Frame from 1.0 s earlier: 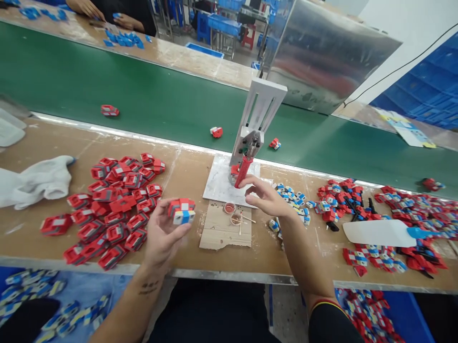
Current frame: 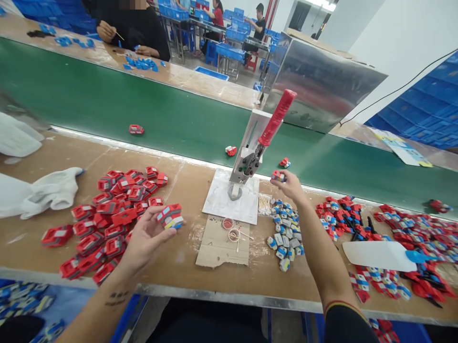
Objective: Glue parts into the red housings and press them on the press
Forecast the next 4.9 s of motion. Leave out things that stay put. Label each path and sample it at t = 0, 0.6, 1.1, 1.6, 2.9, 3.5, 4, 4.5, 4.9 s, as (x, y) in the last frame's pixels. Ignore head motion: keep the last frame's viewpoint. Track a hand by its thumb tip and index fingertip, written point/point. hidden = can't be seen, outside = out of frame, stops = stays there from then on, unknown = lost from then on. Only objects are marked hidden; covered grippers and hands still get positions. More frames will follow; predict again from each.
red toy housing with blue-white insert: (170, 217) (232, 183) (238, 185) stops
red toy housing with blue-white insert: (279, 176) (323, 189) stops
red press lever: (277, 117) (277, 117) (279, 122) (247, 206) (243, 200) (244, 190) stops
white glue bottle with blue nozzle: (381, 255) (381, 255) (381, 255) (381, 255) (381, 255) (381, 255) (345, 270) (307, 286) (275, 284)
left hand: (178, 229)/(168, 212) (232, 193)/(230, 181) (236, 192)/(237, 186) (237, 192)/(238, 187) (238, 193)/(242, 187) unknown
right hand: (267, 178)/(271, 177) (312, 124)/(312, 113) (268, 126)/(280, 90) (254, 205)/(242, 206) (236, 207)/(235, 204) (414, 281)/(422, 285) unknown

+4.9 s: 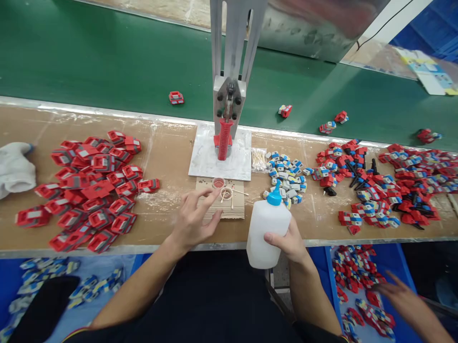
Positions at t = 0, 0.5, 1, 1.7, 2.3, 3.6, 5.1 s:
white glue bottle with blue nozzle: (268, 232) (254, 246) (249, 237) (254, 233) (254, 232) (250, 231) (246, 231)
left hand: (216, 209)/(220, 197) (253, 235)/(254, 222) (243, 209)/(256, 217) (244, 205)/(255, 212) (245, 207)/(255, 211) stops
right hand: (260, 234)/(264, 208) (240, 225)/(240, 220) (235, 218)/(237, 218) (234, 216)/(243, 214) stops

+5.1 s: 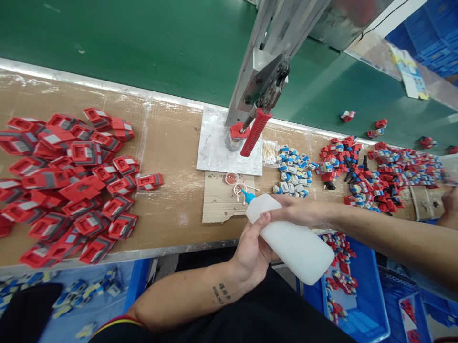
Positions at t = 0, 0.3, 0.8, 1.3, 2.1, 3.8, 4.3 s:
white glue bottle with blue nozzle: (290, 238) (290, 238) (288, 238) (284, 237) (272, 239) (350, 204) (350, 204)
red toy housing with grey stripes: (288, 102) (288, 102) (288, 102) (288, 102) (288, 102) (226, 228) (212, 161)
left hand: (271, 208)/(271, 209) (271, 207)/(271, 209) (271, 207)/(271, 210) (279, 214)/(272, 213) (280, 244)/(264, 220) (273, 265)/(283, 241) (225, 170)/(222, 153)
right hand: (257, 215)/(258, 209) (257, 215)/(258, 209) (256, 216)/(258, 210) (259, 220)/(256, 212) (276, 236)/(257, 210) (284, 222)/(280, 205) (234, 205)/(235, 204)

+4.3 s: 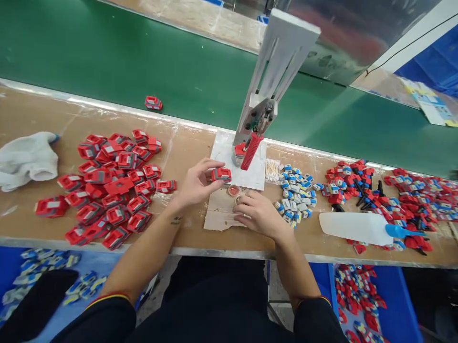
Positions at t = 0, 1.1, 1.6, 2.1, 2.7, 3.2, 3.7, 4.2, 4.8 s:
red toy housing with grey stripes: (220, 174) (218, 186) (225, 190) (231, 199) (232, 200) (227, 199) (225, 194) (232, 198) (230, 199)
wooden cotton swab: hidden (249, 201) (264, 196) (240, 194) (239, 193) (241, 193) (245, 197) (241, 198) (245, 197)
left hand: (227, 180)/(226, 166) (225, 187)/(221, 173) (230, 194)/(226, 176) (236, 201)/(233, 186) (235, 200)/(233, 186) (233, 197)/(230, 184) (231, 195)/(226, 181) (234, 198)/(232, 186) (233, 197)/(231, 186)
right hand: (234, 214)/(236, 214) (244, 197)/(246, 199) (269, 190)/(268, 188) (246, 190)/(247, 188) (245, 192)/(244, 189) (251, 194)/(249, 188) (249, 195)/(245, 198) (245, 195)/(248, 197) (250, 193)/(249, 197)

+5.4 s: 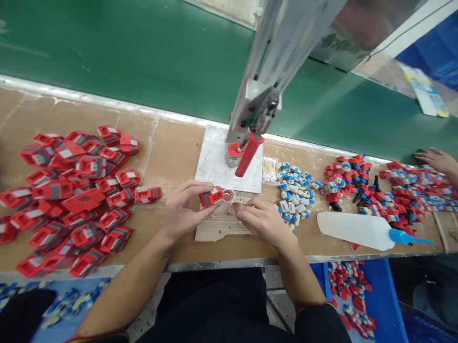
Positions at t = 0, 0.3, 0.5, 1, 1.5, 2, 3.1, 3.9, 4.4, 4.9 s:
red toy housing with grey stripes: (211, 197) (204, 192) (201, 188) (161, 205) (177, 246) (235, 222) (232, 244) (232, 248) (231, 246) (161, 211)
red toy housing with grey stripes: (230, 118) (243, 119) (250, 120) (252, 249) (199, 226) (165, 211) stops
blue, white and yellow insert: hidden hidden hidden hidden hidden (283, 217) (257, 253) (242, 255) (240, 256) (171, 220)
left hand: (219, 200)/(215, 188) (212, 194)/(205, 182) (208, 192)/(199, 180) (173, 221)/(161, 192) (189, 248)/(169, 232) (243, 234)/(245, 209) (228, 229)/(236, 230) (232, 240)/(239, 236) (249, 260)/(244, 230) (182, 226)/(164, 195)
right hand: (241, 218)/(235, 220) (281, 144)/(278, 145) (251, 115)/(252, 115) (248, 231)/(241, 229) (214, 226)/(210, 212) (278, 217)/(274, 211) (257, 262)/(259, 267) (238, 262)/(240, 254) (240, 260)/(239, 267) (243, 207)/(240, 191)

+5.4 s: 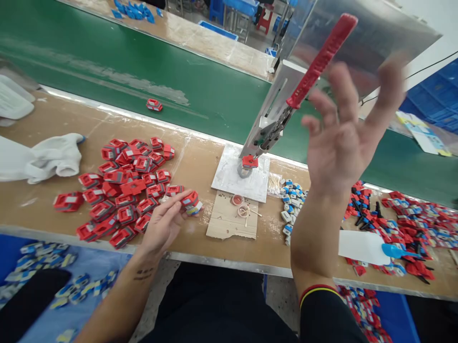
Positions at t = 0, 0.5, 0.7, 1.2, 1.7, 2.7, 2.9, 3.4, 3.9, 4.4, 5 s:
red toy housing with blue-white insert: (250, 162) (267, 166) (301, 146) (294, 141) stops
red press lever: (322, 61) (318, 70) (318, 70) (318, 70) (322, 81) (269, 174) (269, 173) (262, 175) (258, 165) stops
red toy housing with grey stripes: (190, 200) (193, 199) (193, 186) (240, 155) (250, 161) stops
red toy housing with grey stripes: (155, 105) (155, 105) (155, 105) (155, 105) (155, 105) (155, 105) (155, 105) (155, 105) (155, 105) (223, 118) (231, 187)
left hand: (182, 202)/(190, 193) (195, 205)/(193, 191) (199, 193)/(194, 181) (243, 164)/(239, 153) (250, 168)/(251, 158) (252, 168)/(253, 157) (252, 168)/(252, 158) (250, 169)/(252, 159) (230, 155)/(232, 142) (222, 126)/(223, 120) (238, 201)/(231, 187)
right hand: (340, 135)/(322, 103) (262, 169)/(267, 167) (287, 151)/(289, 150) (290, 132)/(295, 123) (305, 93)/(372, 21) (273, 176)/(278, 170) (278, 185)/(275, 180) (252, 186)/(268, 190) (284, 206)/(286, 208) (259, 225)/(261, 218) (243, 212)/(240, 215)

